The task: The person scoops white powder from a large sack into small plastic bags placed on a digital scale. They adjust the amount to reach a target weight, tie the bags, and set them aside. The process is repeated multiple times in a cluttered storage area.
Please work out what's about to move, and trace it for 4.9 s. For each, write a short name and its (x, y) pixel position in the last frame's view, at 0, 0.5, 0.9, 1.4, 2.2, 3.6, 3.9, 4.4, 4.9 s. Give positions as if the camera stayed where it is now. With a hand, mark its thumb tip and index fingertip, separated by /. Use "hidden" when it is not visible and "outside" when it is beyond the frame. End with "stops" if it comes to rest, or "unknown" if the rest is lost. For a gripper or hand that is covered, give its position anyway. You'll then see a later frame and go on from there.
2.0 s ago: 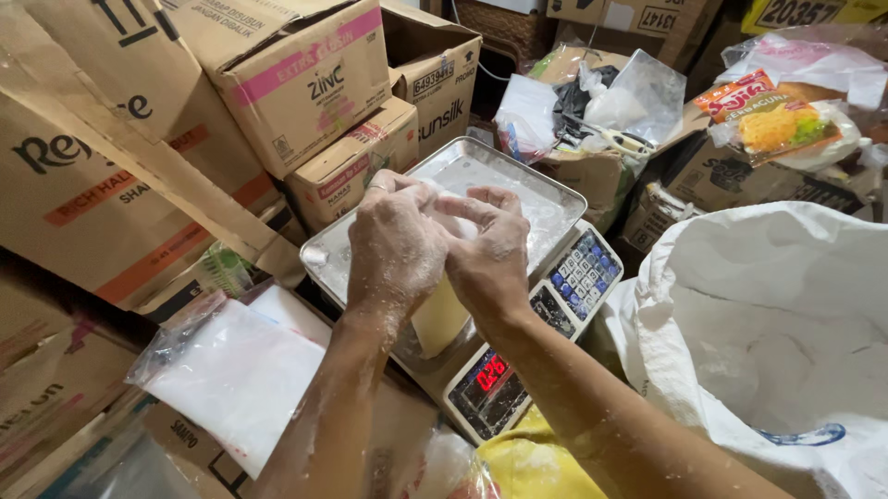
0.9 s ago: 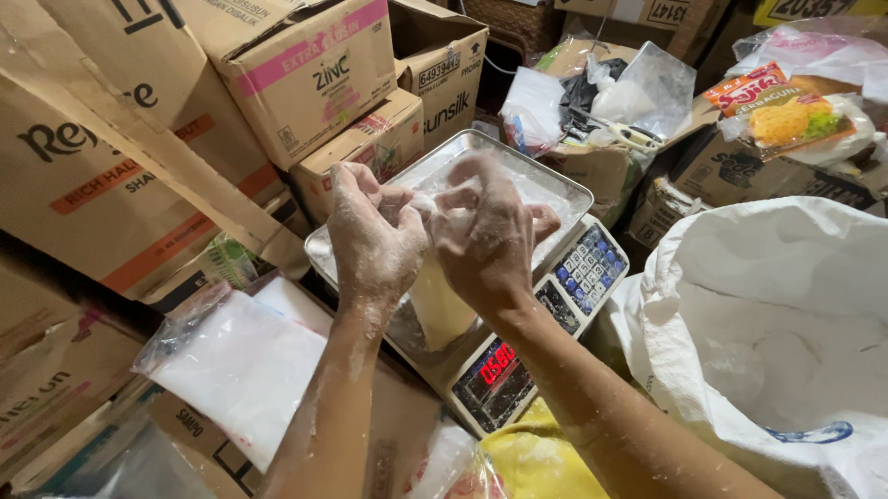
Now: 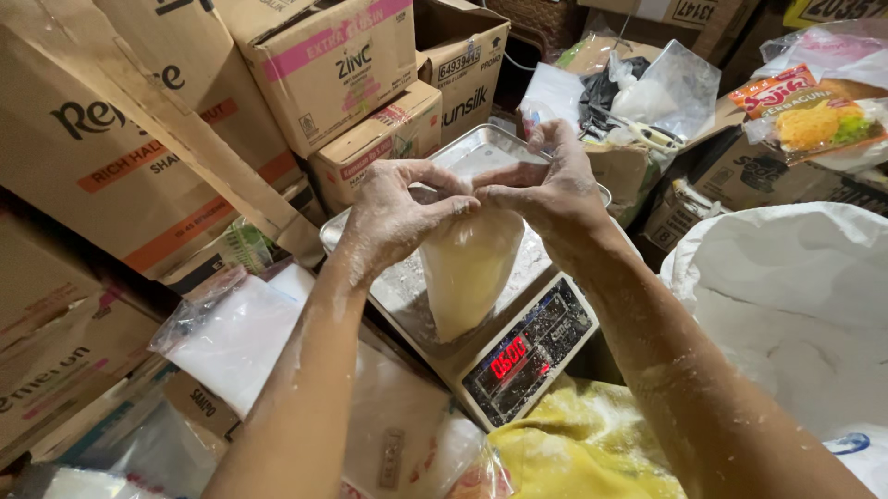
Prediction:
knotted plastic bag of white powder: (468, 266) (474, 262) (472, 276) (470, 265) (466, 261) (550, 244) (720, 229) outside outside
left hand: (469, 208)/(463, 195) (460, 187)/(460, 185) (474, 176)/(464, 180) (466, 189)/(469, 163) (462, 177)/(471, 194) (500, 199)/(494, 170) (660, 172)/(658, 123) outside outside
right hand: (489, 187)/(521, 139) (481, 202)/(475, 186) (481, 189)/(487, 198) (468, 158)/(470, 180) (477, 149)/(483, 182) (584, 247)/(548, 198) (782, 243)/(709, 231) outside outside

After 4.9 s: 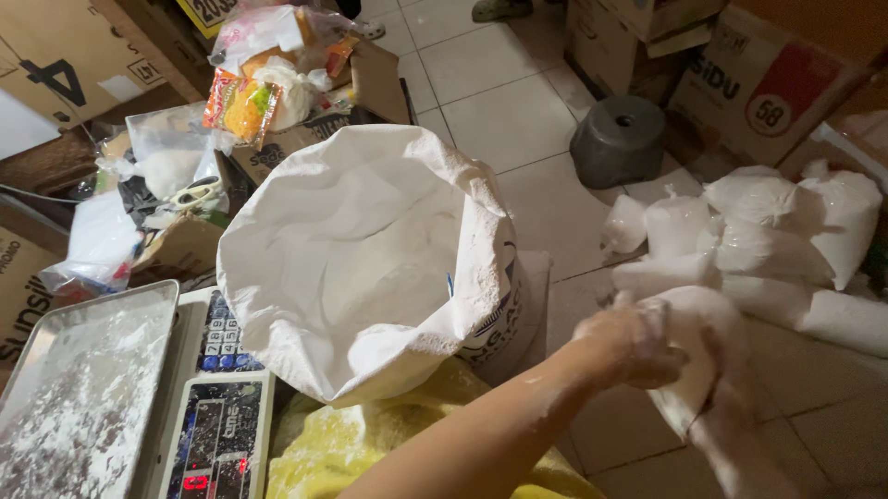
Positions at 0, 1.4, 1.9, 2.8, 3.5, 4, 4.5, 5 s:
left hand: (682, 354)/(652, 304) (546, 323)/(545, 281) (253, 474)/(255, 429) outside outside outside outside outside
right hand: (794, 234)/(770, 225) (630, 235)/(634, 223) (305, 329)/(298, 292) outside outside outside outside outside

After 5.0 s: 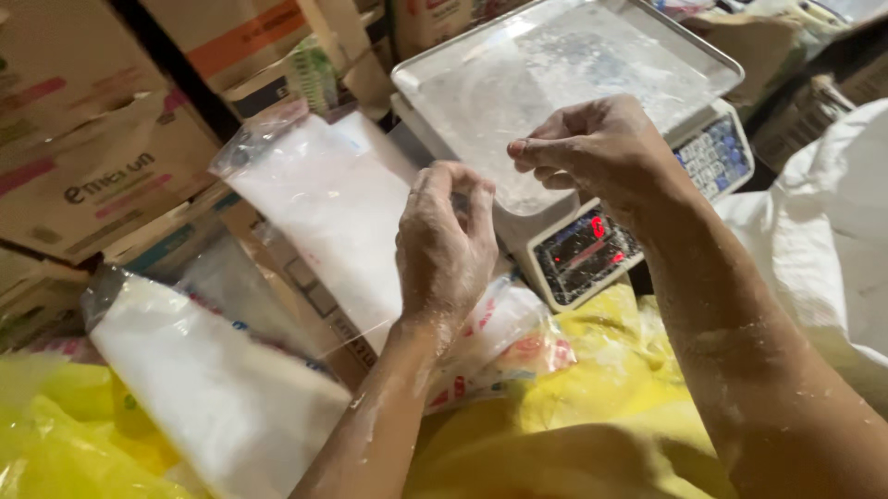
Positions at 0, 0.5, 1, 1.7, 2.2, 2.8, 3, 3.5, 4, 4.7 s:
open clear plastic bag: (506, 187) (645, 141) (790, 164) outside outside outside outside outside (797, 127) (760, 160)
left hand: (490, 185)/(474, 184) (669, 162)/(577, 149) (635, 145)/(574, 145) (750, 255)/(741, 239) (865, 262)/(827, 264) (816, 232)/(821, 238) (828, 209)/(816, 213) (830, 132)/(807, 74) (727, 130)/(739, 116) (782, 180)/(744, 201)
right hand: (518, 148)/(526, 155) (607, 192)/(592, 196) (819, 179)/(815, 155) outside outside/(887, 248) outside outside outside (833, 199)/(843, 184) outside/(870, 205)

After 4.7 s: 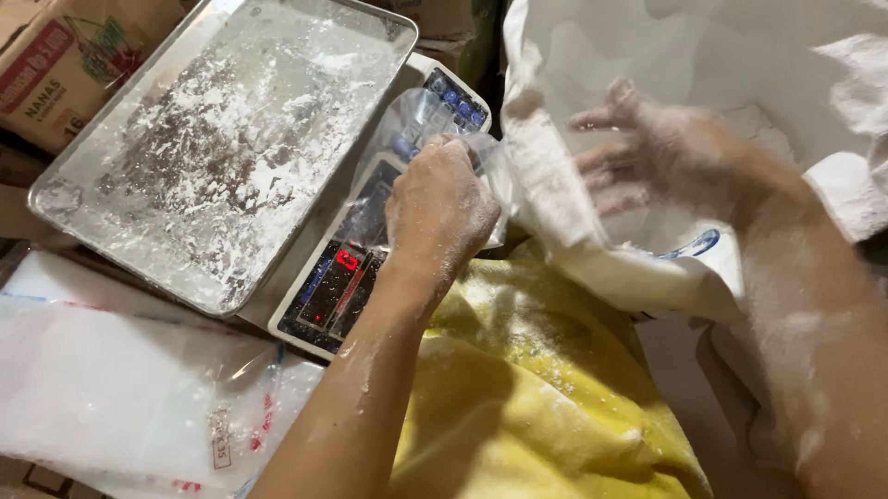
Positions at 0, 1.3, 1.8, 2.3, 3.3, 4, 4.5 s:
open clear plastic bag: (437, 159) (448, 118) (453, 119) (475, 111) (640, 171) (700, 181) (618, 145)
left hand: (479, 160)/(469, 186) (433, 139)/(444, 65) (434, 138)/(441, 66) (438, 128)/(456, 47) (673, 99)/(686, 104) (721, 105)/(770, 87) (600, 122)/(605, 53)
right hand: (613, 121)/(583, 132) (579, 196)/(568, 184) (577, 174)/(585, 152) (598, 178)/(597, 177) (813, 72)/(828, 80) (724, 80)/outside (744, 91)/outside

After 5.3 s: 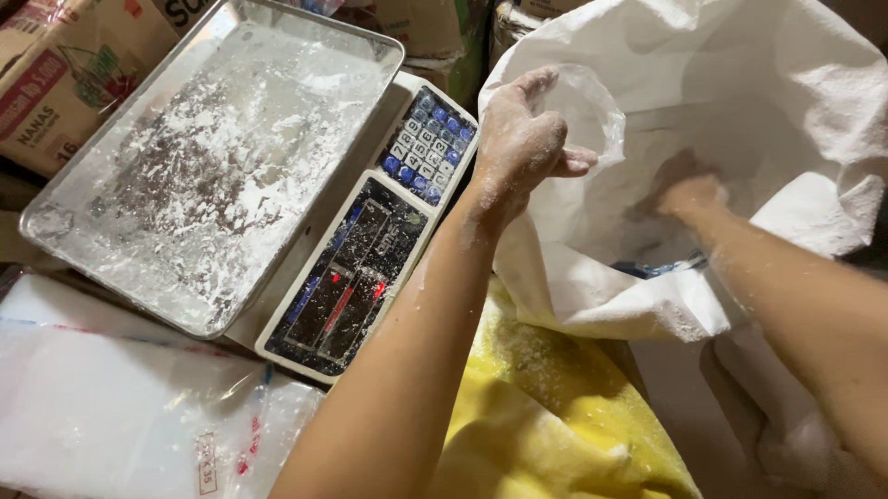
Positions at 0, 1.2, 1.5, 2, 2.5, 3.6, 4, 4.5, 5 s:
open clear plastic bag: (572, 146) (593, 178) (618, 171) (632, 165) (641, 161) (600, 187) (654, 142) outside (6, 93)
left hand: (546, 139)/(551, 72) (575, 103)/(584, 62) (609, 97)/(628, 67) (609, 96)/(634, 30) (607, 106)/(649, 22) (561, 120)/(569, 71) (564, 53)/(559, 64) outside outside
right hand: (627, 219)/(677, 166) (698, 53)/(721, 59) (659, 52)/(691, 56) (697, 43)/(727, 9) (720, 55)/(765, 8) (634, 112)/(630, 123) outside unknown

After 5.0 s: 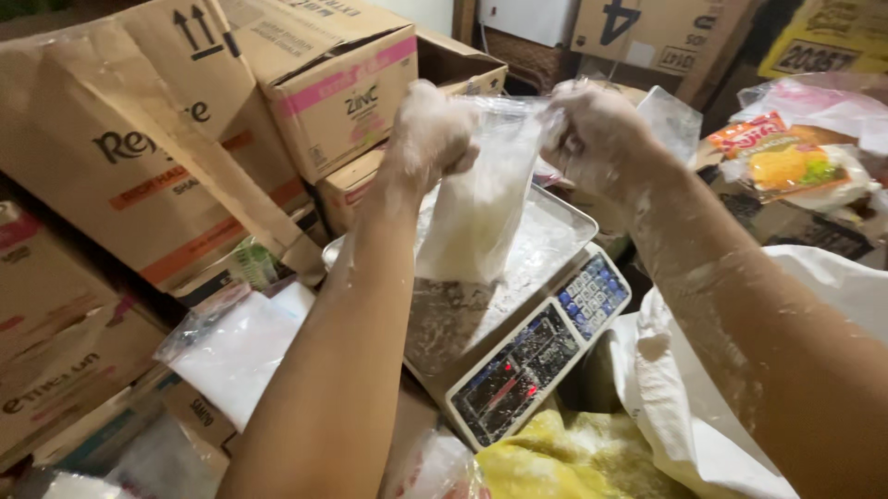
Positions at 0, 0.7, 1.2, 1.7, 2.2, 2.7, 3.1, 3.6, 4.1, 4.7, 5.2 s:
open clear plastic bag: (479, 197) (466, 212) (474, 203) (474, 203) (474, 203) (474, 203) (474, 203) (474, 203) (474, 203) (463, 205) (464, 206)
blue plastic scoop: hidden hidden hidden hidden hidden (767, 430) (757, 361) (736, 355) (684, 182) (473, 169) (475, 155)
left hand: (471, 101)/(466, 116) (410, 92)/(426, 117) (399, 153)/(423, 167) (496, 223)/(497, 220) (732, 316)/(730, 314) (742, 343)/(736, 341) (720, 330)/(714, 333) (680, 312)/(675, 315) (585, 274)/(585, 277) (470, 251)/(431, 224) (452, 254)/(420, 224)
right hand: (548, 94)/(552, 98) (529, 171)/(502, 185) (539, 171)/(504, 187) (552, 205)/(527, 211) (741, 336)/(749, 333) (798, 393)/(815, 389) (819, 412)/(800, 396) (800, 373)/(807, 375) (796, 201)/(778, 199) (548, 139)/(555, 121) (595, 127)/(589, 123)

